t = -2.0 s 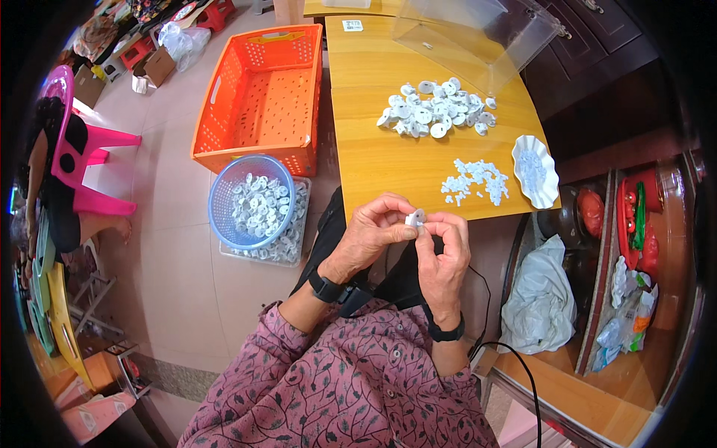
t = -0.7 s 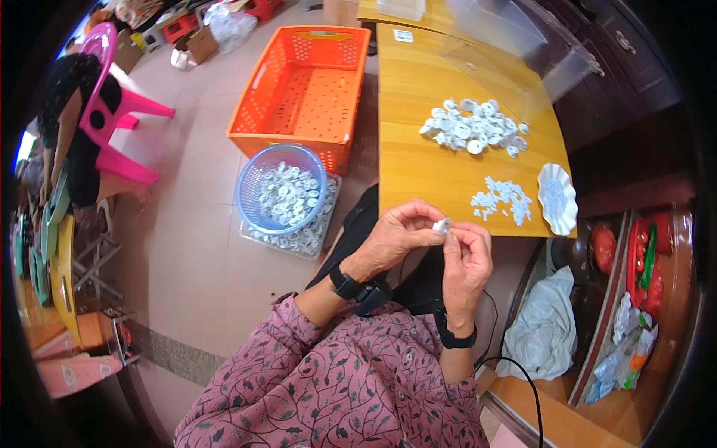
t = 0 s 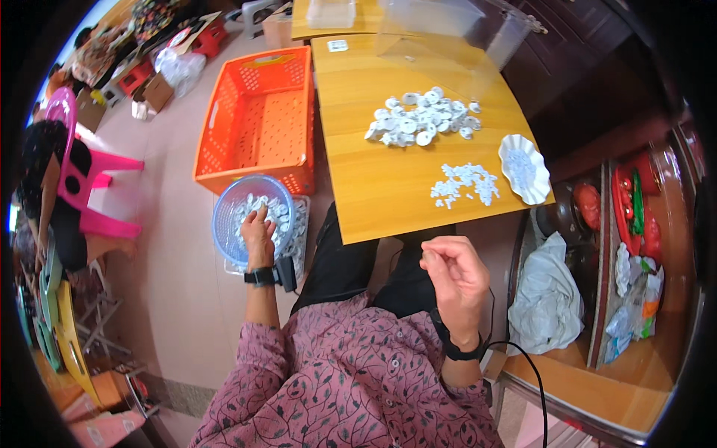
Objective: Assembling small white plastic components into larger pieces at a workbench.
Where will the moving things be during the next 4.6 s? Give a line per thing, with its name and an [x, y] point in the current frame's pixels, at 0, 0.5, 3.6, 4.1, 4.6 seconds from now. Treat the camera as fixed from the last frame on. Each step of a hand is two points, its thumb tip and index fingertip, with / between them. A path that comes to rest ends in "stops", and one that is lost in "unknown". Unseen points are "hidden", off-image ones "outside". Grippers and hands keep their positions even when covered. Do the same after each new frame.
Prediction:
left hand: [265, 205]/[260, 208] outside unknown
right hand: [428, 255]/[431, 250] [629, 427]/[648, 360] unknown

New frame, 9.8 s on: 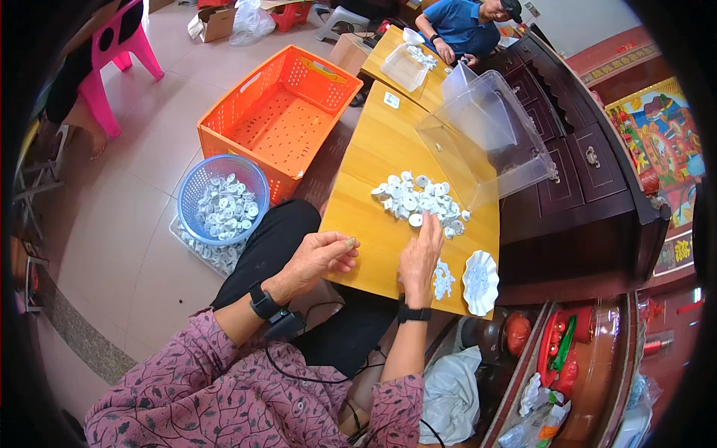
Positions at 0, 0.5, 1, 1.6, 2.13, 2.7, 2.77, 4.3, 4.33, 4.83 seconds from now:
white round plastic disc: hidden [393, 246] [385, 249] [362, 271] [352, 270] [347, 266] [347, 268] hidden hidden [365, 280]
left hand: [350, 240]/[358, 246] [350, 247]/[357, 248] [354, 260]/[357, 256] [358, 270]/[365, 254] [354, 269]/[360, 266] [351, 266]/[359, 263] [350, 266]/[359, 263] [368, 292]/[370, 292] [368, 292]/[370, 292] [359, 276]/[376, 270]
right hand: [418, 239]/[427, 214] [394, 250]/[392, 227] [387, 260]/[394, 246] [359, 273]/[364, 268] [409, 305]/[413, 290] [404, 304]/[409, 293] [404, 303]/[408, 293] [380, 294]/[382, 279] [379, 295]/[380, 279] [384, 294]/[389, 287]

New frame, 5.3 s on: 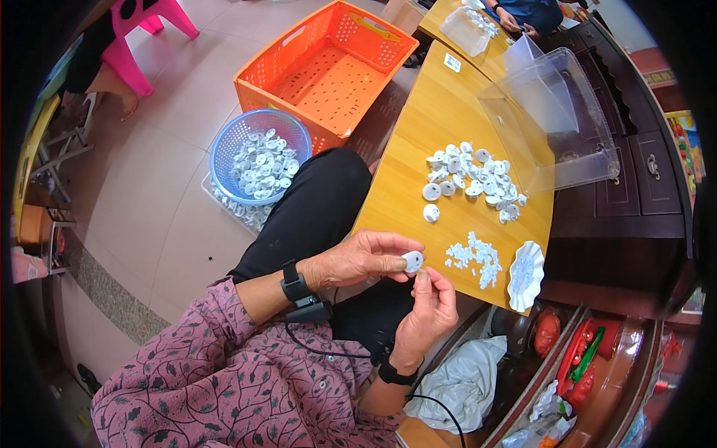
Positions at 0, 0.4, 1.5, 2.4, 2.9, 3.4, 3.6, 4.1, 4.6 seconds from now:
white round plastic disc: [412, 261] [411, 263] [403, 269] [401, 267] [348, 185] hidden hidden hidden hidden
white round plastic disc: [431, 213] [431, 213] [431, 213] [431, 213] [431, 213] [431, 213] [431, 213] [422, 224] [413, 235]
small white plastic pin: hidden hidden hidden hidden hidden hidden [449, 265] [445, 273] [433, 274]
left hand: [403, 260]/[421, 248] [400, 269]/[418, 251] [397, 283]/[412, 263] [396, 279]/[409, 260] [350, 198]/[353, 171] [318, 164]/[316, 153] [394, 207]/[393, 197] [423, 229]/[430, 221] [411, 240]/[416, 228]
right hand: [424, 275]/[426, 271] [419, 277]/[421, 276] [411, 277]/[411, 277] [411, 275]/[407, 276] [411, 277]/[411, 278] [445, 280]/[448, 275] [445, 274]/[449, 267] [443, 279]/[447, 273] [453, 277]/[458, 259]

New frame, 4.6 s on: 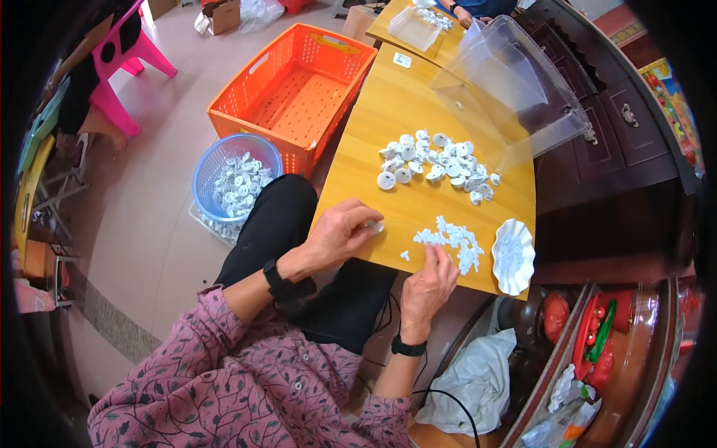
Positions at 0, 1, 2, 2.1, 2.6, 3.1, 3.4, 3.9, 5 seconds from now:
white round plastic disc: [375, 226] [360, 259] [362, 259] [363, 258] [362, 258] [362, 256] [362, 256] [361, 254] [361, 260]
left hand: [373, 231]/[377, 219] [356, 261]/[367, 252] [358, 259]/[369, 252] [358, 260]/[369, 252] [358, 260]/[369, 254] [357, 259]/[368, 252] [357, 258]/[367, 251] [348, 250]/[366, 244] [354, 253]/[370, 254]
right hand: [429, 265]/[431, 246] [409, 273]/[411, 268] [416, 266]/[419, 263] [417, 267]/[420, 263] [431, 266]/[433, 259] [428, 279]/[429, 264] [423, 282]/[427, 271] [395, 270]/[394, 267] [371, 266]/[377, 251]

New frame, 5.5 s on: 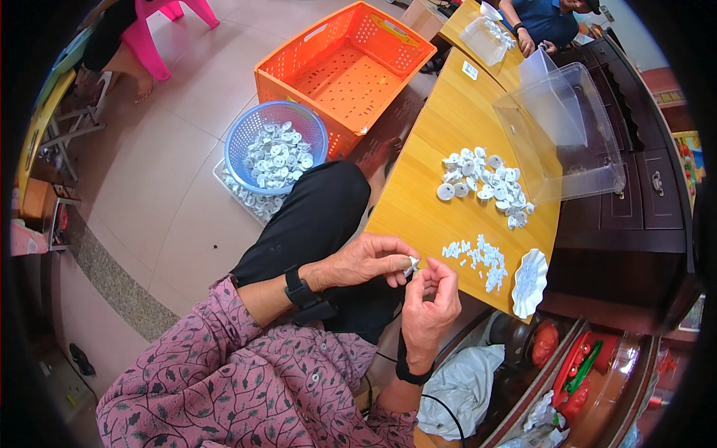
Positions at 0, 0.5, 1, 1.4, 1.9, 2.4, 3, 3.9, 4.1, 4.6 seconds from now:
white round plastic disc: [411, 265] [411, 269] [409, 266] [410, 265] [408, 265] [407, 262] [412, 245] [313, 138] hidden hidden
left hand: [407, 260]/[417, 260] [406, 258]/[417, 261] [405, 257]/[415, 259] [405, 254]/[415, 257] [405, 256]/[415, 257] [403, 250]/[414, 255] [407, 238]/[416, 237] [307, 134]/[313, 133] [273, 139]/[277, 140] [424, 211]/[425, 202]
right hand: [419, 273]/[430, 262] [417, 271]/[430, 263] [416, 269]/[428, 261] [415, 273]/[420, 275] [414, 269]/[417, 272] [415, 267]/[412, 271] [419, 273]/[418, 276] [459, 275]/[462, 274] [461, 272]/[466, 265] [446, 288]/[454, 276]

